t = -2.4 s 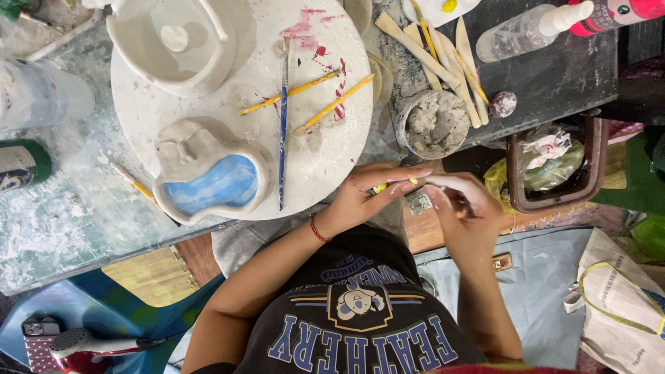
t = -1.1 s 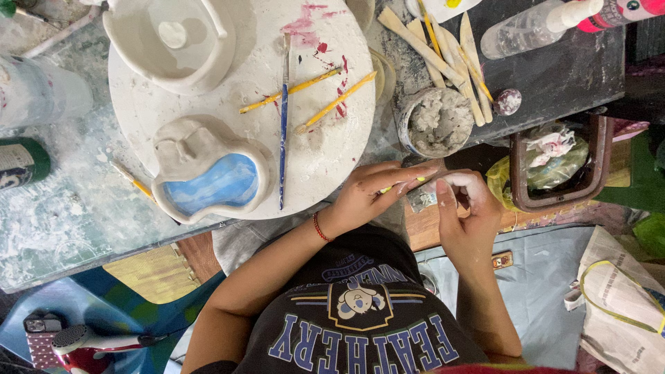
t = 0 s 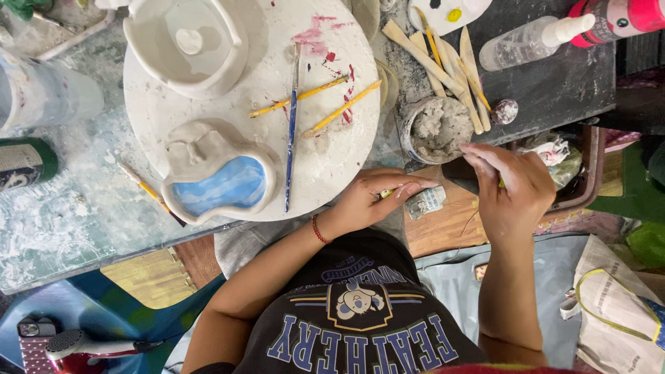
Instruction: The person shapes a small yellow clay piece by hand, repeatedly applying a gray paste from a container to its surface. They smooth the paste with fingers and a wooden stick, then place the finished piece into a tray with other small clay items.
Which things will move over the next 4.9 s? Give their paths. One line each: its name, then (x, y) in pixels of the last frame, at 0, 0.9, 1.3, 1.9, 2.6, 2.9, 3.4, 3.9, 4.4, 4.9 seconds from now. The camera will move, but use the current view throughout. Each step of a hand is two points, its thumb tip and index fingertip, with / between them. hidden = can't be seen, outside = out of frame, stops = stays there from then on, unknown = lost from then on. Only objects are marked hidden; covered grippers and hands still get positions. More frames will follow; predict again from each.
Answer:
small yellow clay piece: (386, 193) (387, 193) (388, 192) (390, 194) (390, 191) (390, 192) (391, 191) (387, 182) (390, 164) (411, 184)
left hand: (418, 192)/(431, 185) (419, 193)/(434, 184) (420, 193)/(435, 186) (421, 194)/(434, 187) (419, 190)/(432, 184) (421, 190)/(433, 183) (420, 190)/(435, 184) (416, 178)/(431, 172) (412, 169)/(417, 138) (431, 190)/(441, 162)
right hand: (472, 152)/(474, 152) (466, 132)/(469, 133) (449, 137)/(456, 133) (463, 135)/(463, 129) (468, 140)/(472, 132) (478, 129)/(480, 133) (474, 125)/(476, 133) (472, 128)/(474, 130) (475, 131)/(479, 128) (473, 140)/(475, 130)

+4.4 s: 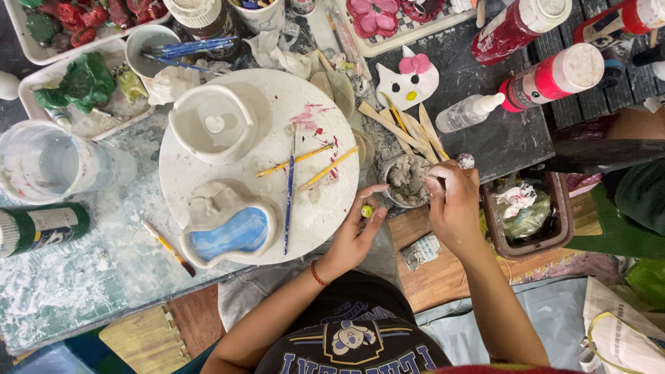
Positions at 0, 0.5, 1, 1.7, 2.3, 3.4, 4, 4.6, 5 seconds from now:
small yellow clay piece: (367, 211) (383, 224) (383, 193) (376, 191) (363, 181) (363, 181) (368, 186) (377, 194) (375, 198)
left hand: (385, 213)/(386, 188) (399, 228)/(403, 204) (418, 195)/(419, 182) (409, 187)/(411, 178) (396, 173)/(398, 165) (398, 172)/(399, 163) (401, 184)/(404, 174) (408, 196)/(410, 193) (410, 200)/(412, 194)
right hand: (428, 179)/(431, 177) (426, 186)/(424, 177) (429, 190)/(433, 183) (432, 185)/(436, 182) (421, 182)/(424, 176) (418, 178)/(416, 171) (420, 183)/(427, 169) (418, 194)/(425, 188) (426, 197)/(429, 192)

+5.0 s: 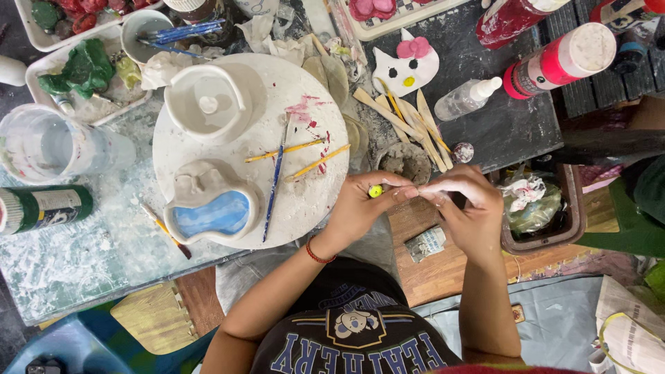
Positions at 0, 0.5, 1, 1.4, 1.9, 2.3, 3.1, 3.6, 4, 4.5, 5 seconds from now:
small yellow clay piece: (375, 191) (372, 188) (373, 203) (376, 210) (386, 206) (394, 202) (391, 193) (390, 187) stops
left hand: (410, 194)/(412, 188) (409, 194)/(408, 181) (406, 204)/(408, 195) (401, 204)/(410, 194) (402, 211)/(410, 195) (419, 202)/(411, 188) (409, 182)/(406, 184) (408, 187)/(404, 186) (403, 186)/(404, 180) stops
right hand: (427, 191)/(429, 186) (423, 189)/(425, 185) (424, 201)/(427, 196) (425, 196)/(426, 194) (427, 200)/(428, 192) (425, 191)/(421, 187) (414, 183)/(415, 184) (413, 189)/(416, 180) (414, 189)/(426, 186) (411, 187)/(416, 179) (413, 185)/(416, 178)

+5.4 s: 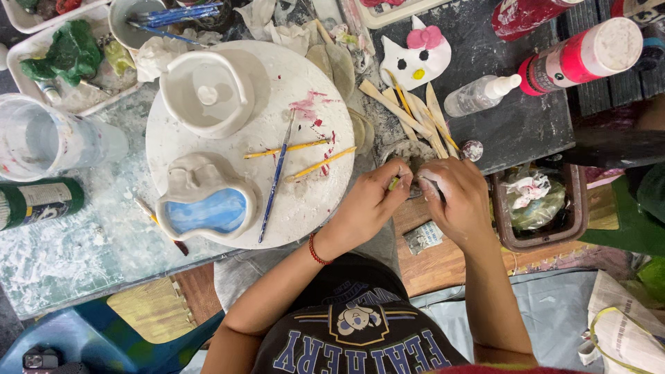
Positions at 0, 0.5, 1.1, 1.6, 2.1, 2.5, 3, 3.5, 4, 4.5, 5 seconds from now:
left hand: (408, 185)/(408, 181) (408, 185)/(407, 180) (412, 187)/(409, 184) (413, 188)/(410, 183) (412, 184)/(409, 181) (416, 177)/(403, 181) (423, 184)/(421, 193) (421, 182)/(414, 179) (417, 182)/(416, 174) (415, 182)/(415, 166) (406, 189)/(413, 160)
right hand: (420, 180)/(425, 173) (421, 179)/(426, 173) (425, 181)/(427, 175) (423, 179)/(427, 177) (423, 181)/(430, 180) (422, 181)/(430, 168) (424, 186)/(425, 180) (429, 179)/(430, 173) (430, 175)/(431, 176) (426, 169)/(437, 186) (426, 173)/(428, 172)

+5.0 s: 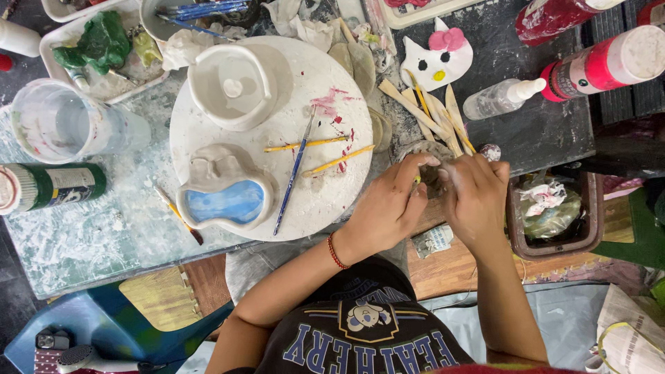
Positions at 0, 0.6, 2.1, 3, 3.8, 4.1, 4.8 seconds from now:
small yellow clay piece: (418, 179) (419, 177) (432, 174) (450, 194) (498, 148) (494, 138) hidden
small round container of gray paste: (427, 160) (427, 160) (427, 160) (427, 160) (427, 160) (430, 169) (428, 175)
left hand: (423, 188)/(431, 159) (418, 188)/(430, 157) (435, 191)/(431, 156) (440, 197)/(439, 194) (439, 208)/(418, 146) (434, 206)/(413, 139) (435, 206)/(406, 142)
right hand: (442, 173)/(444, 172) (437, 176)/(442, 177) (445, 181)/(452, 180) (440, 190)/(456, 182) (492, 156)/(507, 148) (489, 146)/(502, 137) (450, 150)/(455, 133)

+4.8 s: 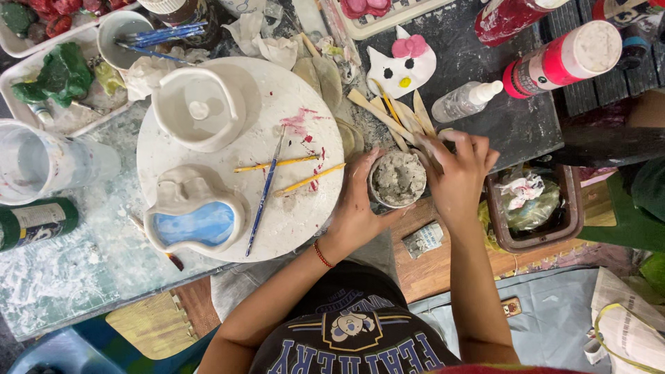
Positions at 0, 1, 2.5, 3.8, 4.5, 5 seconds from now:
wooden sculpting stick: (383, 116) (498, 199) (487, 194) (462, 177) (459, 160) (404, 161)
left hand: (409, 208)/(373, 148) (408, 204)/(376, 154) (407, 206)/(374, 151) (414, 221)/(397, 167) (321, 233)/(329, 205) (215, 248)/(211, 237)
right hand: (419, 152)/(421, 135) (528, 196)/(554, 186) (511, 213)/(516, 202) (474, 189)/(480, 185) (470, 174)/(479, 172) (428, 165)/(431, 159)

